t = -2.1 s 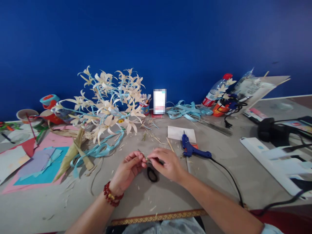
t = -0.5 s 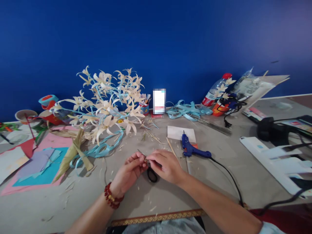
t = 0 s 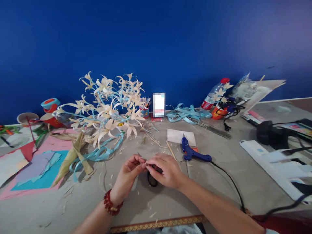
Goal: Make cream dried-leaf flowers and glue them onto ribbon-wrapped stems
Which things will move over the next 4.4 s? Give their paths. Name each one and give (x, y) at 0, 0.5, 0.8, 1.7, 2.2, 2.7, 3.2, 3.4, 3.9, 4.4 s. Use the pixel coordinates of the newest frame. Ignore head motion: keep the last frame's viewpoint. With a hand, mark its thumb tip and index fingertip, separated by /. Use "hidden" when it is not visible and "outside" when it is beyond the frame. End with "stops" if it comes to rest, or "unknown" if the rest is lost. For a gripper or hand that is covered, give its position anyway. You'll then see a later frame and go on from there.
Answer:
small bundle of cream dried-leaf strips: (146, 164) (151, 170) (148, 167) (147, 162) stops
right hand: (149, 166)/(146, 165) (151, 163)/(150, 166) (154, 163)/(153, 167) (149, 163)/(149, 166) (150, 164)/(151, 167) (149, 165)/(150, 168) (150, 164)/(151, 166) (150, 166)/(150, 166) (151, 162)/(149, 164) (149, 163)/(147, 163)

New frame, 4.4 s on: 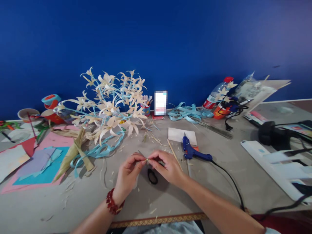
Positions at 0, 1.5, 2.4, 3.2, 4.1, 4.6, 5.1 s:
right hand: (150, 161)/(148, 161) (148, 166)/(150, 167) (150, 164)/(148, 164) (151, 161)/(150, 164) (150, 163)/(151, 165) (151, 162)/(151, 164) (153, 159)/(154, 162)

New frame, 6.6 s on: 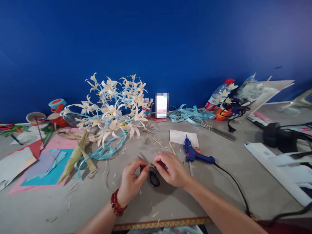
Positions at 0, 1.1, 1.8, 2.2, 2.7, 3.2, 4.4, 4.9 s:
small bundle of cream dried-leaf strips: (151, 165) (150, 163) (153, 165) (153, 166) (154, 164) (151, 172) (155, 176) (154, 178)
left hand: (146, 167)/(147, 170) (146, 164)/(149, 164) (149, 166)/(152, 169) (149, 167)/(151, 169) (150, 168)/(153, 166) (146, 173)/(149, 174) (154, 172)/(154, 175) (155, 178)/(153, 182)
right hand: (155, 163)/(156, 166) (153, 163)/(154, 165) (156, 165)/(157, 167) (159, 170)/(154, 170) (160, 169)/(154, 169) (159, 178)/(153, 176) (158, 173)/(158, 178) (156, 179)/(155, 180)

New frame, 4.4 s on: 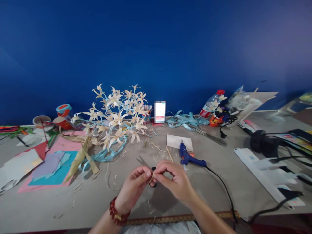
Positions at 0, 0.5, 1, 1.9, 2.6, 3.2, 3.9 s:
small bundle of cream dried-leaf strips: (152, 176) (151, 178) (153, 182) (152, 180) (145, 168) stops
left hand: (151, 173)/(152, 176) (152, 178)/(151, 181) (155, 181)/(153, 185) (153, 182)/(152, 185) (144, 167)/(145, 170) stops
right hand: (155, 174)/(155, 178) (153, 179)/(152, 179) (153, 183)/(154, 184) (153, 182)/(152, 182) (160, 148)/(158, 149) (155, 150)/(155, 145) (161, 145)/(158, 146)

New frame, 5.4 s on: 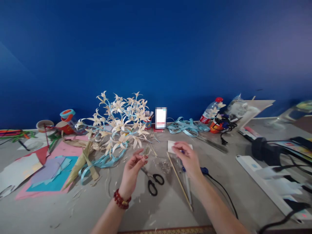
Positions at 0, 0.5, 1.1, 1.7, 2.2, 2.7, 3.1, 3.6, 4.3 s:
small bundle of cream dried-leaf strips: (145, 158) (141, 165) (149, 173) (148, 176) (149, 178) (148, 179) (149, 178) (148, 177) (150, 184)
thin dried-leaf fibre strand: (161, 153) (158, 161) (151, 178) (150, 178) (150, 180) (150, 181) (149, 180) (149, 180) (149, 177)
left hand: (144, 158)/(143, 159) (143, 164)/(143, 164) (147, 173)/(147, 166) (146, 172)/(146, 168) (146, 173)/(146, 170) stops
right hand: (172, 149)/(172, 150) (173, 162)/(171, 160) (154, 179)/(152, 183) (152, 179)/(151, 184) (152, 180)/(151, 186) (152, 179)/(151, 187) (152, 180)/(151, 186) (152, 180)/(150, 185) (150, 179)/(149, 182)

